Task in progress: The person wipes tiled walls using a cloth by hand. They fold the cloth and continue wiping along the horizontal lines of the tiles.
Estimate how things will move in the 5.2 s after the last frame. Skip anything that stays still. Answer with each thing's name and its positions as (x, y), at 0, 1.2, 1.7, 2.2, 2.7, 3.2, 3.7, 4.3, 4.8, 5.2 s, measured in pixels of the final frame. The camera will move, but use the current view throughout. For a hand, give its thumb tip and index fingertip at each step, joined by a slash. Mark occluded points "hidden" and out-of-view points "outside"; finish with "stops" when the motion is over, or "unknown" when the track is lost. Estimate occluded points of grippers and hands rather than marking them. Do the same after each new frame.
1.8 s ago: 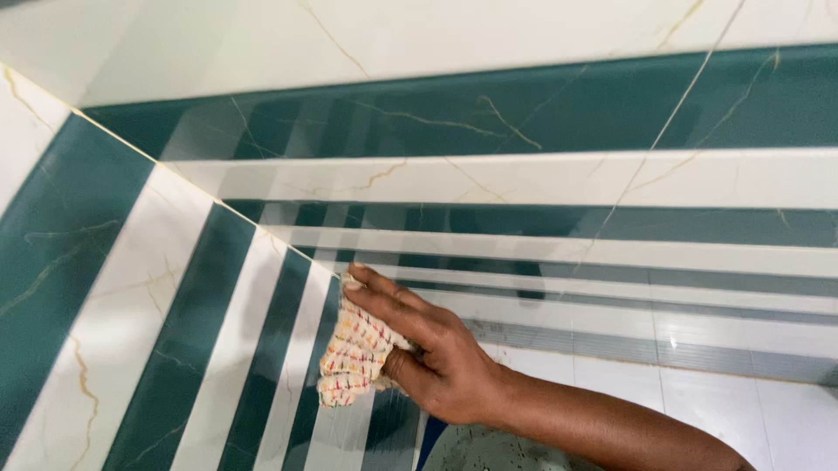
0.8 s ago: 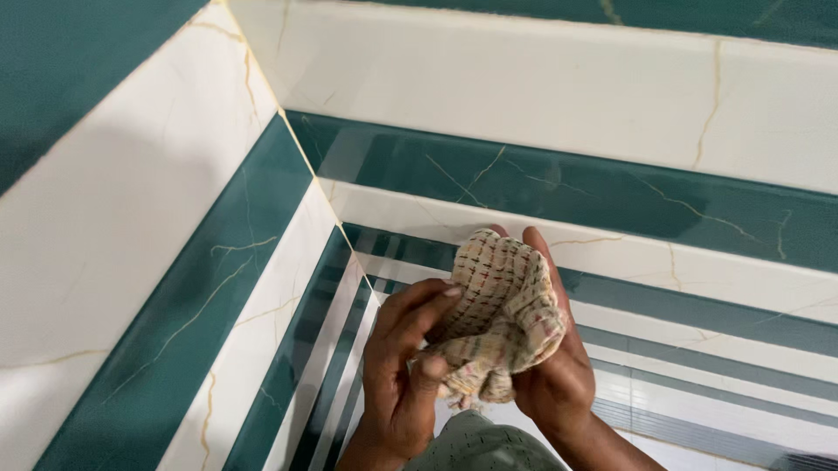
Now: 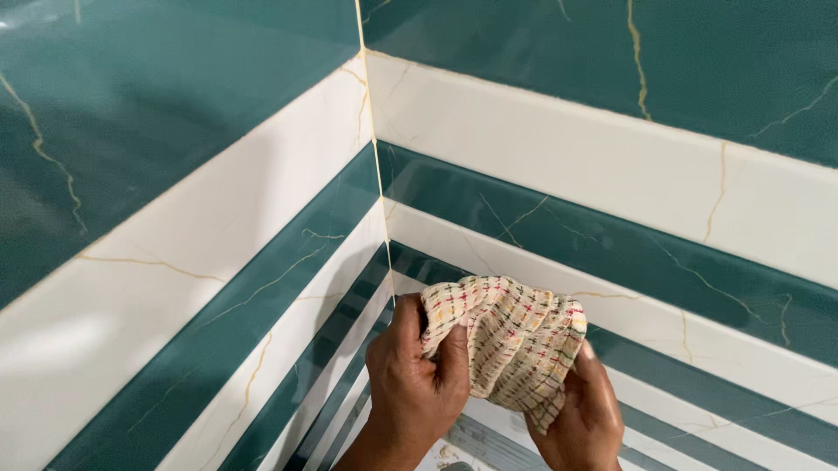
cream checkered cloth: (508, 343) (555, 118) (563, 103) (572, 151) (611, 115) (486, 228) (492, 168) (518, 217) (524, 250) (609, 202)
left hand: (462, 323)/(448, 307) (493, 133)/(429, 87) (510, 152)/(543, 69) (527, 189)/(548, 109) (521, 179)/(558, 82) (450, 277)/(444, 203) (456, 249)/(449, 160) (445, 285)/(484, 226) (487, 313)/(518, 245) (544, 297)/(582, 209)
right hand: (564, 365)/(544, 338) (513, 165)/(534, 96) (501, 157)/(522, 74) (518, 183)/(539, 112) (519, 165)/(550, 86) (449, 264)/(450, 215) (453, 201)/(467, 143) (455, 255)/(486, 206) (468, 273)/(500, 232) (523, 233)/(576, 188)

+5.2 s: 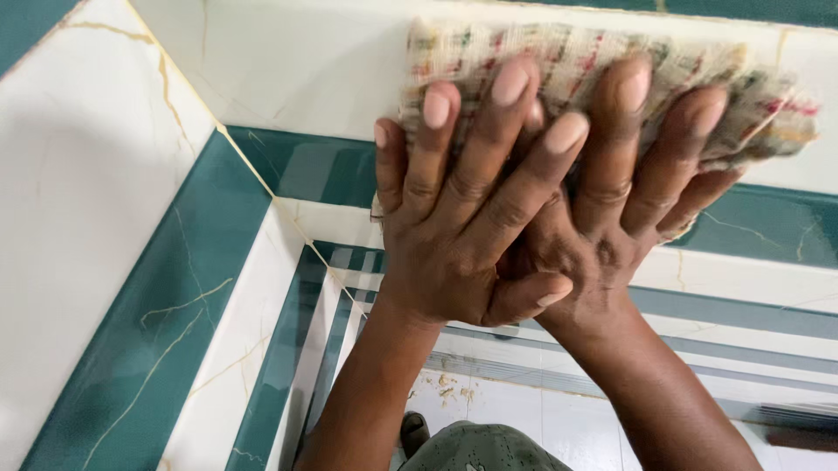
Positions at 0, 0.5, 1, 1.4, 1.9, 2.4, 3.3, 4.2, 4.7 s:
cream checkered cloth: (589, 111) (655, 40) (682, 50) (652, 116) (671, 138) (691, 154) (751, 138) (445, 261) (366, 299)
left hand: (561, 281)/(561, 139) (635, 255)/(639, 94) (602, 210)/(630, 86) (589, 177)/(629, 118) (610, 194)/(668, 117) (635, 209)/(695, 129) (706, 203)/(782, 100) (410, 343)/(413, 290) (306, 363)/(295, 319)
right hand: (494, 192)/(535, 109) (524, 163)/(601, 79) (550, 172)/(616, 76) (573, 183)/(642, 104) (585, 190)/(674, 117) (612, 213)/(705, 133) (657, 206)/(765, 118) (466, 304)/(505, 263) (391, 337)/(391, 292)

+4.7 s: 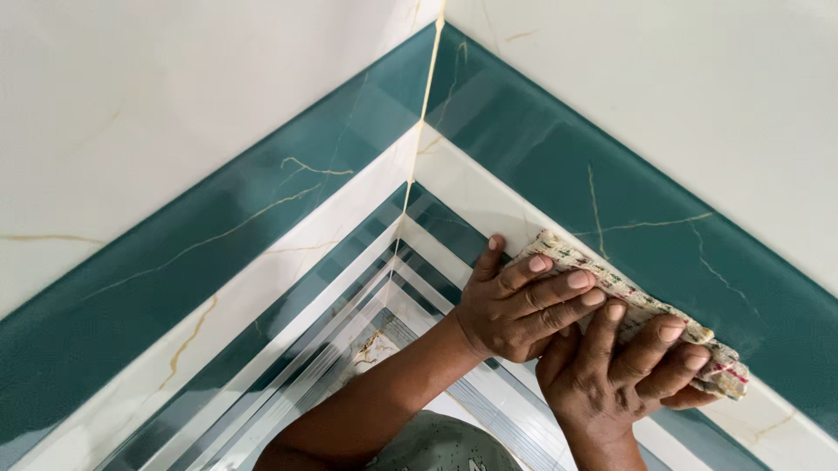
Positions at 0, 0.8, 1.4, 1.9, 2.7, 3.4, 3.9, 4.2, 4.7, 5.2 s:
cream checkered cloth: (626, 304) (586, 282) (587, 312) (553, 300) (508, 326) (559, 415) (536, 390) (543, 387) (566, 378) (517, 350)
left hand: (574, 327)/(601, 290) (553, 302)/(551, 252) (567, 331)/(563, 288) (538, 319)/(527, 276) (496, 340)/(480, 300) (524, 418)/(562, 420) (496, 383)/(538, 388) (497, 393)/(541, 398) (513, 379)/(563, 386) (482, 349)/(526, 362)
right hand: (570, 334)/(617, 305) (551, 316)/(569, 269) (564, 348)/(568, 304) (543, 336)/(544, 291) (494, 365)/(489, 321) (515, 412)/(554, 411) (503, 389)/(534, 384) (500, 382)/(548, 401) (517, 377)/(569, 381) (466, 351)/(527, 350)

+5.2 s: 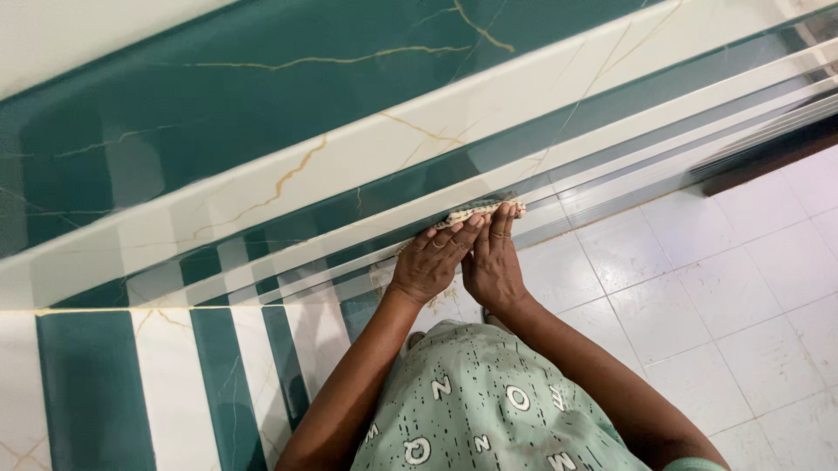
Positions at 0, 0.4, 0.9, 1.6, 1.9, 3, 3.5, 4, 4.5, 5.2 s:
cream checkered cloth: (482, 216) (481, 190) (470, 170) (611, 41) outside outside outside outside outside (627, 62)
left hand: (465, 242)/(487, 219) (466, 223)/(491, 199) (437, 214)/(462, 184) (561, 106)/(579, 43) (617, 53)/outside (634, 53)/outside outside outside (673, 53)/outside (607, 131)/(618, 77)
right hand: (467, 248)/(486, 208) (461, 217)/(496, 186) (448, 205)/(465, 172) (575, 99)/(599, 27) (628, 52)/outside (646, 49)/outside outside outside (672, 22)/outside (598, 99)/(659, 35)

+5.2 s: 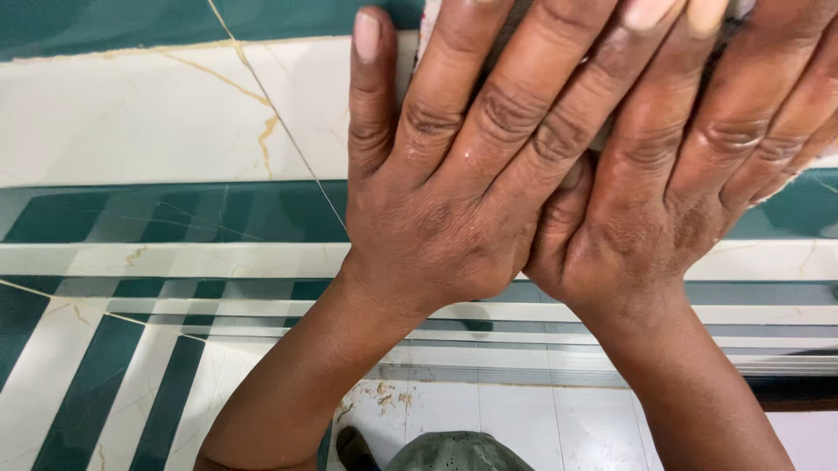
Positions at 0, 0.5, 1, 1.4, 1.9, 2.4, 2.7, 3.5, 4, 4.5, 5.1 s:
cream checkered cloth: (628, 59) (592, 180) (516, 265) (552, 261) (517, 321) (514, 340) (523, 340) (513, 359) (510, 369) (503, 359) (505, 369)
left hand: (579, 161)/(608, 59) (512, 254)/(526, 185) (477, 307)/(488, 269) (504, 312)/(517, 277) (476, 351)/(498, 327) (483, 371)/(501, 350) (485, 368)/(503, 346) (483, 379)/(494, 367) (480, 379)/(497, 371) (478, 371)/(487, 361) (471, 382)/(480, 360)
right hand: (578, 144)/(687, 48) (509, 252)/(559, 181) (502, 304)/(501, 262) (514, 312)/(535, 269) (496, 345)/(506, 323) (495, 361)/(504, 343) (500, 358)/(511, 337) (513, 374)/(490, 363) (511, 387)/(488, 371) (511, 379)/(487, 360) (525, 389)/(495, 367)

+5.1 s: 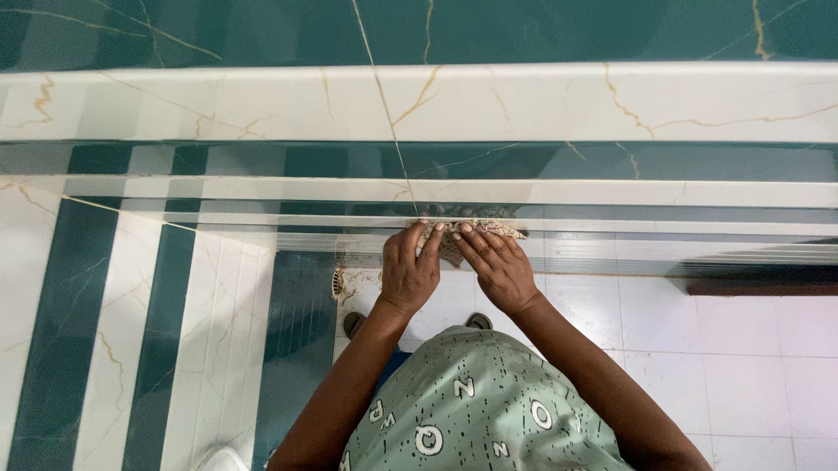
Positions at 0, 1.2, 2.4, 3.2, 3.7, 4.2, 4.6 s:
cream checkered cloth: (465, 235) (447, 211) (456, 260) (505, 293) (509, 233) (646, 170) (637, 85)
left hand: (433, 245)/(441, 226) (425, 219)/(437, 199) (429, 261)/(444, 243) (485, 289)/(501, 268) (481, 231)/(485, 213) (579, 205)/(608, 165) (624, 189)/(644, 137)
right hand: (482, 253)/(456, 233) (401, 269)/(464, 211) (480, 287)/(501, 264) (544, 292)/(551, 276) (552, 246)/(594, 218) (536, 200)/(610, 179) (550, 114)/(602, 60)

